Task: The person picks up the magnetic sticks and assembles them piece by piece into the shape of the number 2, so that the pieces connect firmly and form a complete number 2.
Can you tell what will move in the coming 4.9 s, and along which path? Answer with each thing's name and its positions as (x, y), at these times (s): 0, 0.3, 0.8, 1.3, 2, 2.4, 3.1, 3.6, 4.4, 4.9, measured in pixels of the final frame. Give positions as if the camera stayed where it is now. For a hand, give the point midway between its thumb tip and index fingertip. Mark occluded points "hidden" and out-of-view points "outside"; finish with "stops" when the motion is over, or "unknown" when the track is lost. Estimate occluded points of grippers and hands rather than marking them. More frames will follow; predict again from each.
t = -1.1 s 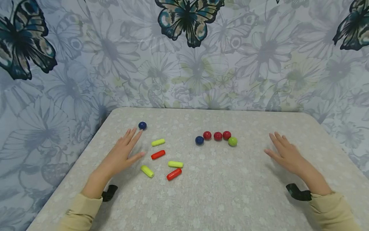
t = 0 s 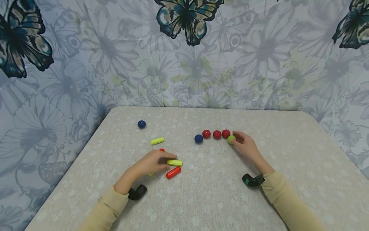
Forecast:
green magnetic ball: (231, 139) (232, 139) (230, 143) (222, 155) (219, 163) (222, 167) (226, 164) (228, 161) (223, 155) (217, 152)
yellow magnetic stick: (175, 163) (175, 162) (180, 155) (200, 158) (206, 163) (209, 166) (213, 162) (215, 159) (211, 155) (205, 151)
blue magnetic ball: (198, 139) (198, 139) (198, 139) (198, 139) (198, 139) (198, 139) (199, 139) (197, 149) (198, 154) (194, 151)
left hand: (169, 163) (169, 162) (174, 155) (192, 158) (199, 163) (200, 164) (196, 138) (194, 150) (195, 154) (190, 151)
right hand: (227, 136) (226, 136) (225, 141) (218, 153) (208, 161) (207, 166) (211, 162) (213, 160) (215, 155) (211, 151)

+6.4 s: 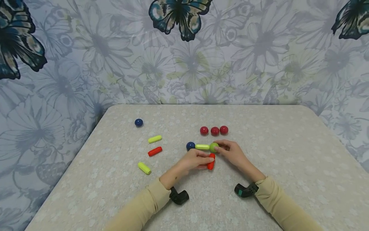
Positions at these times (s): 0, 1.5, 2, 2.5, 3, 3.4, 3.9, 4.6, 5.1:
red magnetic ball: (224, 130) (224, 130) (224, 129) (227, 153) (213, 171) stops
left hand: (208, 159) (209, 155) (209, 155) (209, 154) (208, 153) (208, 153) (207, 154) (131, 111) (136, 119)
right hand: (209, 145) (209, 144) (218, 128) (221, 152) (208, 169) (208, 165) stops

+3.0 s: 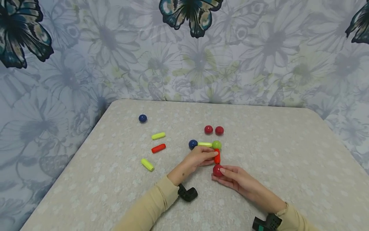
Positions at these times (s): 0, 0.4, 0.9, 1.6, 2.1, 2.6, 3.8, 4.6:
yellow magnetic stick: (159, 135) (159, 135) (159, 135) (159, 135) (159, 135) (159, 135) (201, 164) (208, 170)
left hand: (212, 153) (213, 153) (212, 153) (135, 107) (140, 115) (152, 136) (194, 166) (194, 162)

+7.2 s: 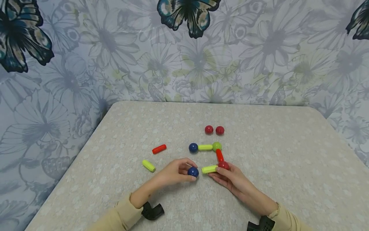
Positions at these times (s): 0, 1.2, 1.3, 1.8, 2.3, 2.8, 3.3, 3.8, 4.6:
yellow magnetic stick: (149, 166) (149, 166) (149, 166) (149, 166) (149, 166) (149, 166) (152, 165) (155, 165) (193, 182)
left hand: (192, 173) (192, 166) (192, 166) (192, 166) (192, 165) (190, 166) (161, 161) (155, 169) (190, 179)
right hand: (211, 165) (211, 167) (211, 167) (212, 168) (208, 166) (195, 168) stops

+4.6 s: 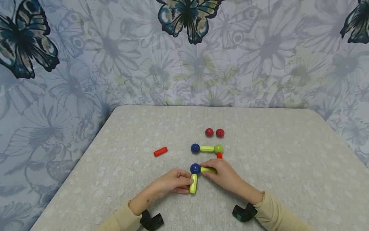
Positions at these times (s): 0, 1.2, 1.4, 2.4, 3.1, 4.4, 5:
red magnetic ball: hidden (222, 173) (222, 173) (224, 166) (223, 165) stops
yellow magnetic stick: (194, 184) (193, 186) (193, 185) (197, 177) (195, 176) (193, 170) (193, 170)
red magnetic ball: (220, 133) (221, 133) (223, 134) (199, 193) (197, 191) (194, 188) (194, 188)
red magnetic stick: (160, 151) (160, 151) (160, 151) (160, 151) (160, 151) (161, 151) (176, 154)
left hand: (190, 180) (190, 174) (190, 174) (193, 169) (192, 169) (161, 148) (172, 156)
right hand: (196, 169) (216, 133) (217, 136) (194, 193) (194, 193) (217, 174) (218, 174)

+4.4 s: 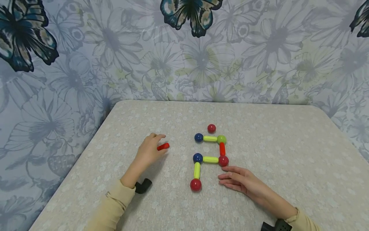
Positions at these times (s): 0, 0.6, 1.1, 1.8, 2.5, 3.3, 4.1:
red magnetic stick: (163, 147) (179, 150) (211, 184) (211, 187) stops
red magnetic ball: (212, 128) (212, 128) (212, 128) (212, 128) (211, 128) (227, 172) (225, 189)
left hand: (163, 145) (174, 153) (206, 185) (206, 188) stops
right hand: (220, 170) (220, 171) (220, 170) (224, 165) (206, 128) (220, 170) (219, 188)

